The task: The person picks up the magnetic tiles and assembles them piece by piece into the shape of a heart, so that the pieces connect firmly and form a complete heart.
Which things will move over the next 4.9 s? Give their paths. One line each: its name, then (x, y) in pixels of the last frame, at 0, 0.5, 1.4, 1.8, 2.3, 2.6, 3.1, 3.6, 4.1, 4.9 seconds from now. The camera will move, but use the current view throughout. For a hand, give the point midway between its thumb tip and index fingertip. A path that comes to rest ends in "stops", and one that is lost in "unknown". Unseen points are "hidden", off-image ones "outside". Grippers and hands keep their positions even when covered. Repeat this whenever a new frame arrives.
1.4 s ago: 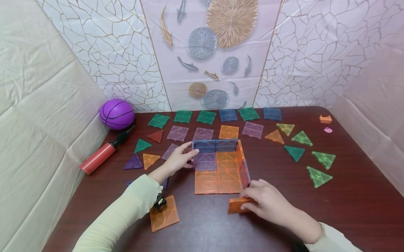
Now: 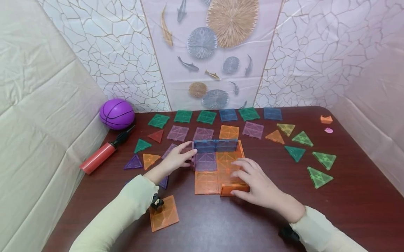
orange square magnetic tile: (164, 214) (164, 214) (164, 213) (168, 212) (177, 204) (190, 198) (204, 193) (206, 190) stops
purple square magnetic tile: (170, 150) (170, 150) (170, 150) (170, 150) (170, 150) (170, 150) (170, 150) (170, 150) (170, 150) (179, 152)
left hand: (198, 145) (184, 160) (166, 211) (170, 210) (178, 199) (190, 196) (204, 191) (207, 189) (195, 165) (184, 148)
right hand: (235, 185) (242, 168) stops

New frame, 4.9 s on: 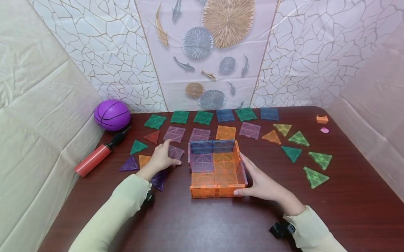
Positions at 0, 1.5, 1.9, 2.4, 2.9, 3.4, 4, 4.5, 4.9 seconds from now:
purple square magnetic tile: (175, 153) (172, 170) (179, 179) (185, 178) (189, 179) stops
left hand: (180, 149) (176, 160) (182, 167) (190, 169) (196, 164) (193, 147) (194, 145) unknown

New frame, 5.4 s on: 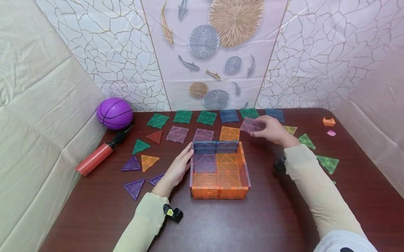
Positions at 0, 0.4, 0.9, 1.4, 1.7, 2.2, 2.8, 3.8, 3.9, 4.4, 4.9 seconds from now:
purple square magnetic tile: (252, 126) (227, 126) (203, 145) (204, 151) stops
orange square magnetic tile: (230, 134) (230, 134) (230, 134) (230, 134) (230, 134) (230, 134) (229, 133) (231, 127) (231, 127) (230, 144) (229, 151)
right hand: (255, 128) (232, 129) (208, 146) (208, 152) (209, 149) (229, 127) (235, 132) (237, 129) (236, 130) (235, 147) (234, 154)

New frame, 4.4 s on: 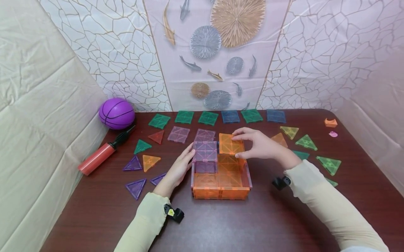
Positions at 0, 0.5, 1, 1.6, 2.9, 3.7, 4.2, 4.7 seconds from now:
blue square magnetic tile: (230, 117) (230, 117) (230, 117) (230, 117) (235, 133) (238, 131) (214, 147) (204, 172)
right hand: (236, 147) (236, 154) (235, 154) (237, 122) (238, 135) (240, 132) (217, 150) (206, 175)

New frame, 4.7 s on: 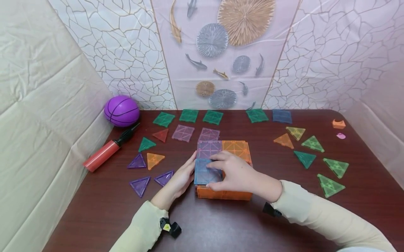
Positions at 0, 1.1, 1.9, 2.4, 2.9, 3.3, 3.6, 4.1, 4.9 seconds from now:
green square magnetic tile: (257, 115) (257, 115) (257, 115) (257, 116) (251, 128) (250, 137) stops
right hand: (211, 175) (212, 178) (247, 118) (254, 123) (251, 135) (250, 141) (251, 135) (251, 139) (250, 140)

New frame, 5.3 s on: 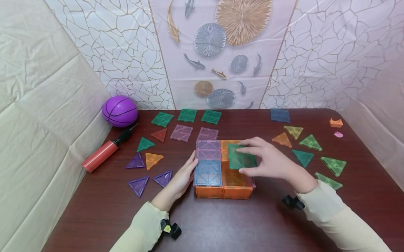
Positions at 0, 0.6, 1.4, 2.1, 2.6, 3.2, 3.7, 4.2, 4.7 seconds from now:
orange square magnetic tile: (237, 193) (237, 193) (237, 193) (252, 188) (259, 172) (259, 154) (258, 148) stops
orange square magnetic tile: (209, 193) (209, 193) (209, 192) (225, 185) (234, 169) (235, 151) (236, 146) stops
purple square magnetic tile: (208, 150) (208, 150) (209, 150) (223, 145) (234, 133) (236, 120) (236, 115) stops
orange square magnetic tile: (225, 148) (225, 148) (234, 150) (251, 146) (260, 135) (260, 121) (259, 116) stops
blue square magnetic tile: (208, 173) (208, 173) (209, 173) (225, 166) (235, 151) (236, 135) (236, 130) stops
green square magnetic tile: (242, 157) (238, 174) (237, 173) (252, 168) (260, 154) (260, 137) (260, 132) stops
multicolored magnetic tile box: (223, 169) (223, 169) (223, 169) (238, 164) (247, 150) (248, 136) (248, 131) stops
right hand: (242, 161) (235, 177) (252, 161) (269, 157) (278, 145) (277, 129) (277, 124) (299, 136) (322, 180)

